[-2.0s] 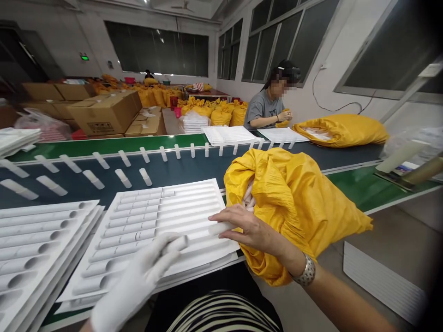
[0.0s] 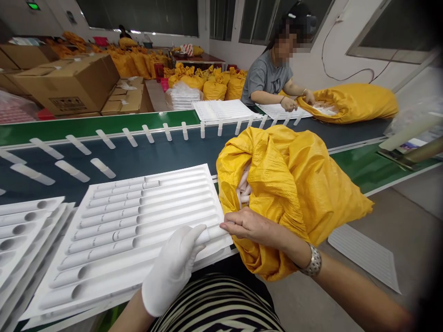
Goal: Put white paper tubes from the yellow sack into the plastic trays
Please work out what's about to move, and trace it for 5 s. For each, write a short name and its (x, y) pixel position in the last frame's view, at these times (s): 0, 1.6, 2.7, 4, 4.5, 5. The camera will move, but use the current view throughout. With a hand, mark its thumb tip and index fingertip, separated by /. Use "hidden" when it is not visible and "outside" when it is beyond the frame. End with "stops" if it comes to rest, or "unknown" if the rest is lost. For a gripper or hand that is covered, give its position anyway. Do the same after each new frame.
white paper sleeve: (206, 235) (124, 166) (124, 166) hidden hidden hidden
slim white tube: hidden (245, 208) (200, 254) hidden hidden hidden
white paper sleeve: hidden (53, 298) (154, 290) (193, 215) (137, 159) outside
left hand: (199, 244)/(209, 225) (58, 314)/(67, 295) (183, 267)/(191, 265) (198, 211)/(195, 216) (150, 159)/(144, 165) unknown
right hand: (219, 226)/(240, 232) (242, 216)/(232, 203) (204, 265)/(197, 254) (229, 204)/(225, 196) (248, 196)/(238, 196) (246, 207)/(237, 199)

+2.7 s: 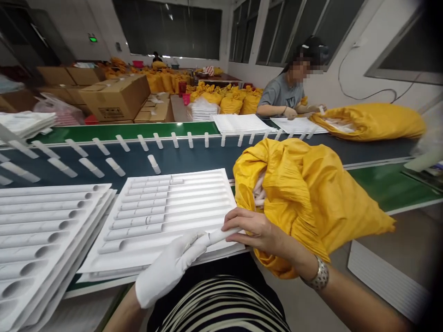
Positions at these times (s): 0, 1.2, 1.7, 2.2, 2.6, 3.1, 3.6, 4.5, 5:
white paper sleeve: (199, 243) (220, 202) (167, 159) (57, 169) (57, 169) (57, 169) hidden hidden hidden
slim white tube: hidden hidden hidden (257, 200) (244, 212) (216, 220) (247, 217) (249, 228) (248, 234)
white paper sleeve: hidden hidden hidden (161, 222) (146, 229) (183, 229) (225, 225) (240, 228) (236, 231)
left hand: (210, 243)/(214, 246) (219, 205)/(215, 209) (177, 161)/(171, 165) unknown
right hand: (228, 241)/(221, 234) (247, 200)/(243, 195) (263, 199)/(253, 198) (262, 204)/(254, 197) (239, 214)/(237, 209) (222, 224)/(218, 218) (244, 219)/(244, 215) (244, 221)/(240, 216) (247, 237)/(243, 234)

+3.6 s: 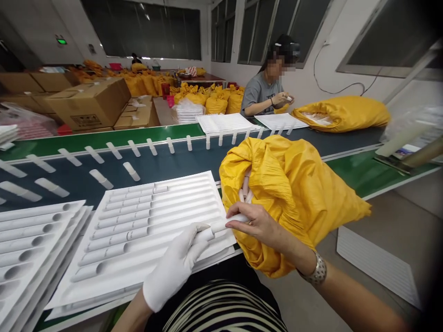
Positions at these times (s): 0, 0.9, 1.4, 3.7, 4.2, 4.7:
slim white tube: (230, 222) (233, 233) (233, 239) hidden hidden hidden
white paper sleeve: (204, 237) (221, 237) (217, 241) (143, 167) stops
slim white tube: hidden hidden hidden (248, 203) (232, 215) (220, 223)
white paper sleeve: hidden hidden hidden hidden (118, 240) (147, 242)
left hand: (209, 239)/(209, 235) (222, 245)/(229, 234) (215, 252)/(222, 248) (129, 226)/(128, 225) unknown
right hand: (226, 225)/(228, 220) (228, 227)/(225, 222) (231, 244)/(228, 240) (246, 208)/(243, 206) (234, 219)/(224, 213) (219, 227)/(213, 221)

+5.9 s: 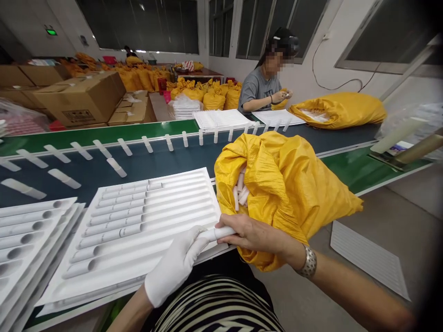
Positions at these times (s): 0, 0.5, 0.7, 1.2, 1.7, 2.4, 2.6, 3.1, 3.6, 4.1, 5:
white paper sleeve: (206, 237) (171, 170) (154, 159) (150, 165) (150, 165) hidden hidden hidden hidden hidden hidden
slim white tube: hidden hidden hidden (237, 194) (240, 204) (224, 231) (206, 254) (216, 235) (218, 230) (213, 237) hidden
white paper sleeve: (155, 185) (155, 185) (155, 185) (151, 185) (193, 199) (201, 238) (187, 255) (191, 248) (193, 241) (195, 248) (201, 232)
left hand: (210, 236)/(215, 241) (183, 182)/(180, 184) (167, 158)/(165, 159) (158, 182)/(156, 181) (199, 196)/(197, 204) (205, 241)/(210, 231) (203, 248)/(209, 239) (199, 247)/(203, 244) (203, 242)/(207, 238) (200, 247)/(204, 257) (204, 237)/(206, 235)
right hand: (218, 246)/(220, 238) (243, 202)/(234, 199) unknown

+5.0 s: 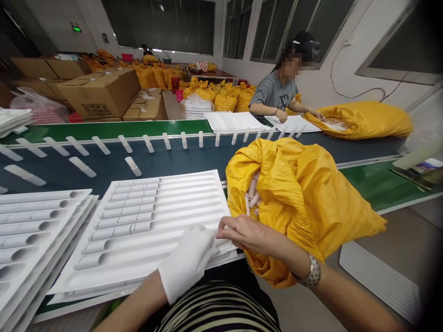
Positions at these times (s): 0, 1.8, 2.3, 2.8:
white paper sleeve: (216, 239) (140, 162) stops
slim white tube: hidden (237, 220) (224, 226) (216, 237)
left hand: (216, 243)/(217, 240) (109, 246)/(120, 235) unknown
right hand: (219, 227)/(227, 233) (241, 228)/(234, 212) (223, 231)/(219, 226) (213, 247)/(205, 228)

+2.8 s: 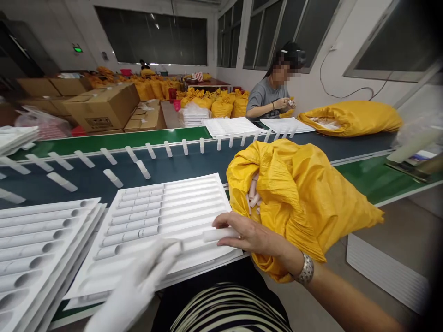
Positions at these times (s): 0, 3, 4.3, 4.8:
white paper sleeve: hidden hidden (171, 160) (163, 167)
right hand: (218, 244)/(210, 227) (251, 218)/(246, 207) (256, 204)/(249, 202) (252, 200)/(246, 200)

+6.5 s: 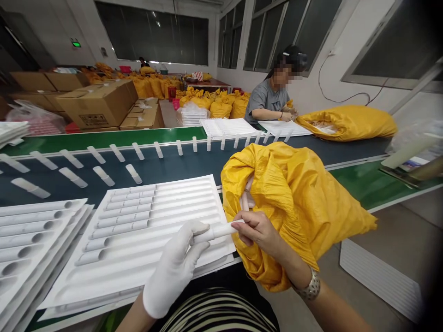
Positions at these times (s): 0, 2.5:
right hand: (231, 224)/(235, 234) (246, 224)/(238, 209)

